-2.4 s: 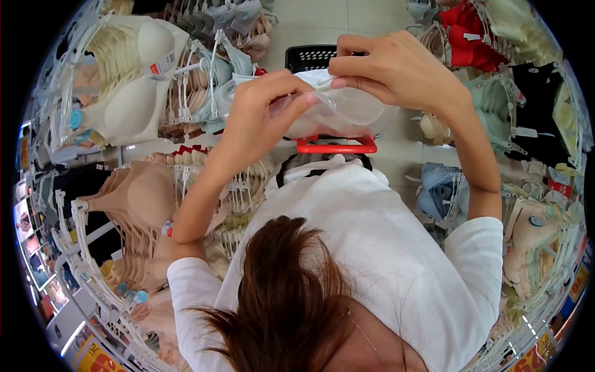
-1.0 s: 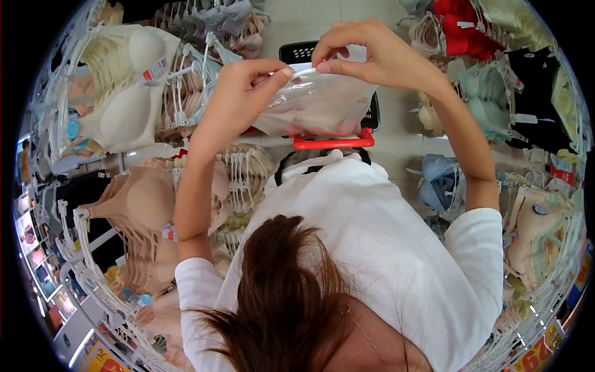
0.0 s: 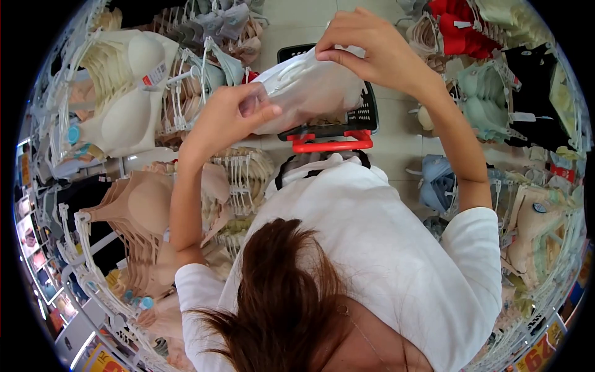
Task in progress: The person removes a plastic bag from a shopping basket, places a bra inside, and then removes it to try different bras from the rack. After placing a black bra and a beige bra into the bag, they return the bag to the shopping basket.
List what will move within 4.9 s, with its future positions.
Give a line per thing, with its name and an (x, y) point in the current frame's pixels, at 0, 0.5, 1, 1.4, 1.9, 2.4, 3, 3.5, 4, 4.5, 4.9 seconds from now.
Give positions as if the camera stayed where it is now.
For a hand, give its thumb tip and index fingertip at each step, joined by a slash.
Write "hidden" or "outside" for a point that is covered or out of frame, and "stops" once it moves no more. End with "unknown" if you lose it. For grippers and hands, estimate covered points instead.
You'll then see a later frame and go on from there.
clear plastic bag with beige bra: (305, 93) (316, 87) (318, 86) (332, 107) (330, 129) (338, 123) (332, 119) (330, 114) (306, 121) (325, 111) (327, 111)
left hand: (275, 109)/(258, 111) (245, 96)/(241, 91) (238, 84)/(234, 82) (286, 120)/(275, 119) (305, 161)/(294, 161) (332, 138)/(334, 130) (311, 128)/(314, 115) (305, 124)/(305, 116) (312, 143)/(317, 139) (275, 136)/(275, 118) (264, 105)/(264, 103)
right hand: (324, 58)/(322, 53) (381, 51)/(383, 47) (382, 50)/(391, 51) (374, 97)/(379, 89) (368, 143)/(374, 147) (358, 145)/(366, 151) (362, 133)/(368, 135) (369, 129)/(369, 117) (340, 116)/(338, 108) (364, 81)/(367, 77) (396, 118)/(401, 112)

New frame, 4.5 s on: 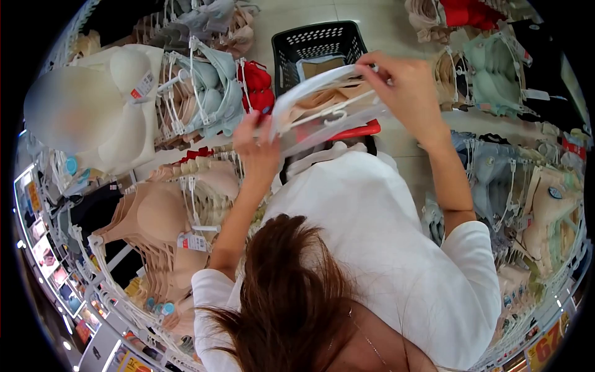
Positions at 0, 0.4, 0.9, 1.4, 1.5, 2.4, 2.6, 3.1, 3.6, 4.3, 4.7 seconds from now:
clear plastic bag with beige bra: (321, 104) (325, 101) (334, 103) (334, 97) (329, 82) outside outside outside outside outside outside
left hand: (272, 134)/(269, 116) (257, 103)/(257, 100) (293, 134)/(289, 124) (295, 121)/(292, 113) (294, 105)/(292, 99) outside outside outside unknown
right hand: (360, 68)/(363, 63) (402, 101)/(407, 94) (348, 118)/(351, 118) (347, 107)/(350, 110) (348, 90)/(352, 93) unknown

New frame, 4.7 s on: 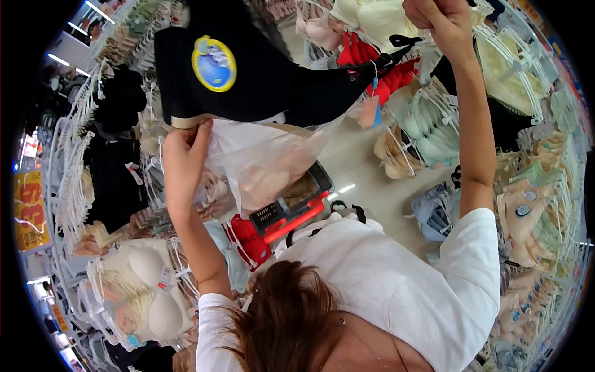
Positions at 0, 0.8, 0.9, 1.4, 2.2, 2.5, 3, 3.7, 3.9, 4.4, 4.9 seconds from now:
clear plastic bag with beige bra: (265, 160) (251, 153) (251, 153) (257, 160) (258, 159) (259, 159) (273, 162) (279, 188) (278, 184) (288, 191) (269, 167)
black bra on white hanger: (256, 79) (281, 74) (281, 80) (282, 120) (274, 153) (275, 151) (283, 159) (282, 200) (280, 198) (296, 203) (268, 168)
left hand: (207, 123)/(202, 139) (174, 114)/(175, 123) (177, 118)/(176, 125) (195, 117)/(191, 125) (199, 124)/(193, 134) (197, 129)/(195, 136) (217, 156)/(211, 159) (244, 205)/(244, 202) (254, 199)/(255, 191) (275, 207)/(275, 206) (246, 174)/(248, 170)
right hand: outside (433, 15)/(419, 26) (426, 15)/(412, 27) (334, 58)/(332, 60) (285, 116)/(289, 112) (306, 126)/(303, 114) (329, 120)/(332, 116) (306, 177)/(306, 172) (300, 187)/(299, 182) (310, 196)/(311, 192) (283, 156)/(285, 152)

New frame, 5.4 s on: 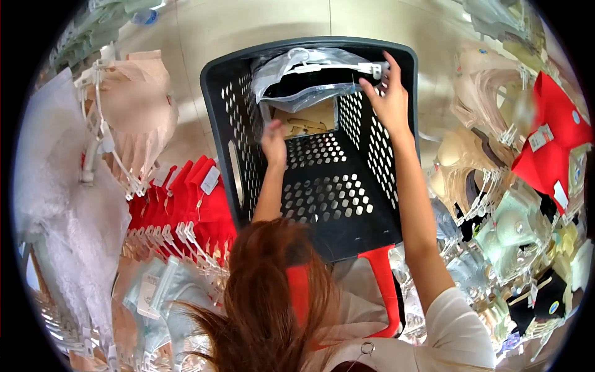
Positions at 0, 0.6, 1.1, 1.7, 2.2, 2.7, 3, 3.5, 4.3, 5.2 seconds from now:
clear plastic bag with beige bra: (311, 79) (303, 89) (303, 89) (303, 89) (303, 89) (303, 89) (303, 89) (303, 89) (303, 89) hidden
black bra on white hanger: (314, 82) (323, 90) (323, 90) (323, 90) (323, 90) hidden hidden hidden hidden hidden
empty translucent white plastic bag: (299, 123) hidden hidden (308, 176) (311, 238) (470, 217) (454, 313) outside (452, 362) (405, 367)
right hand: (363, 82)/(385, 57) (416, 132)/(404, 138) (413, 130)/(401, 138) (408, 128)/(413, 133) (342, 283)/(332, 265) (493, 301)/(495, 282) (487, 349)/(492, 332) (492, 329)/(511, 321) (444, 350)/(452, 342) (378, 356)/(380, 356)

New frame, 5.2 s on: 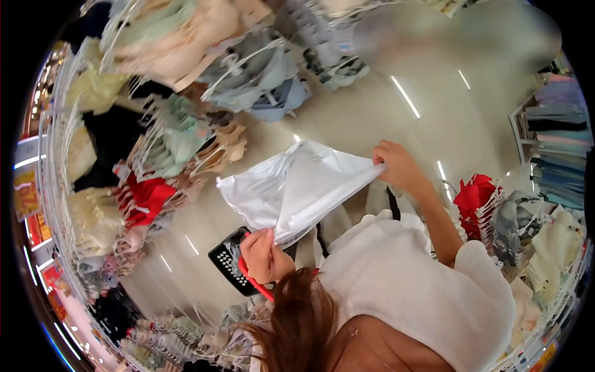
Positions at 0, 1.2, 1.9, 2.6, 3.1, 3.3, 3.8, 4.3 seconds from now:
empty translucent white plastic bag: (293, 191) (534, 106) (481, 57) (481, 47) (477, 16) (482, 22) (495, 35) (492, 36)
left hand: (269, 240)/(267, 231) (486, 66)/(497, 61) (434, 70)/(437, 67) (460, 35)/(458, 33) (484, 30)/(483, 24) (488, 36)/(486, 31) stops
right hand: (375, 173)/(379, 166) (551, 138)/(563, 136) (505, 102)/(506, 87) (497, 37)/(494, 42) unknown

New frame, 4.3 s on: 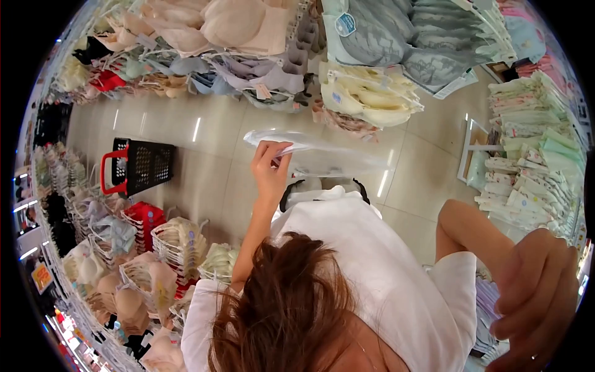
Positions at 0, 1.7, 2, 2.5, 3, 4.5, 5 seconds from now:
empty translucent white plastic bag: (318, 155) (305, 154) (302, 150) (298, 134) (311, 138) (292, 142) (275, 153)
grey lace bra on white hanger: (402, 51) (402, 51) (399, 49) (376, 80) (279, 57) (310, 105) (295, 100)
left hand: (289, 151)/(289, 144) (259, 148)/(259, 142) (245, 145)/(245, 139) (247, 115)/(245, 109) (240, 87)/(239, 83) (205, 102)/(209, 94) (175, 120)/(179, 99)
right hand: (515, 367)/outside (514, 46)/(523, 41) (468, 14)/(469, 17) (516, 75)/(504, 57) unknown

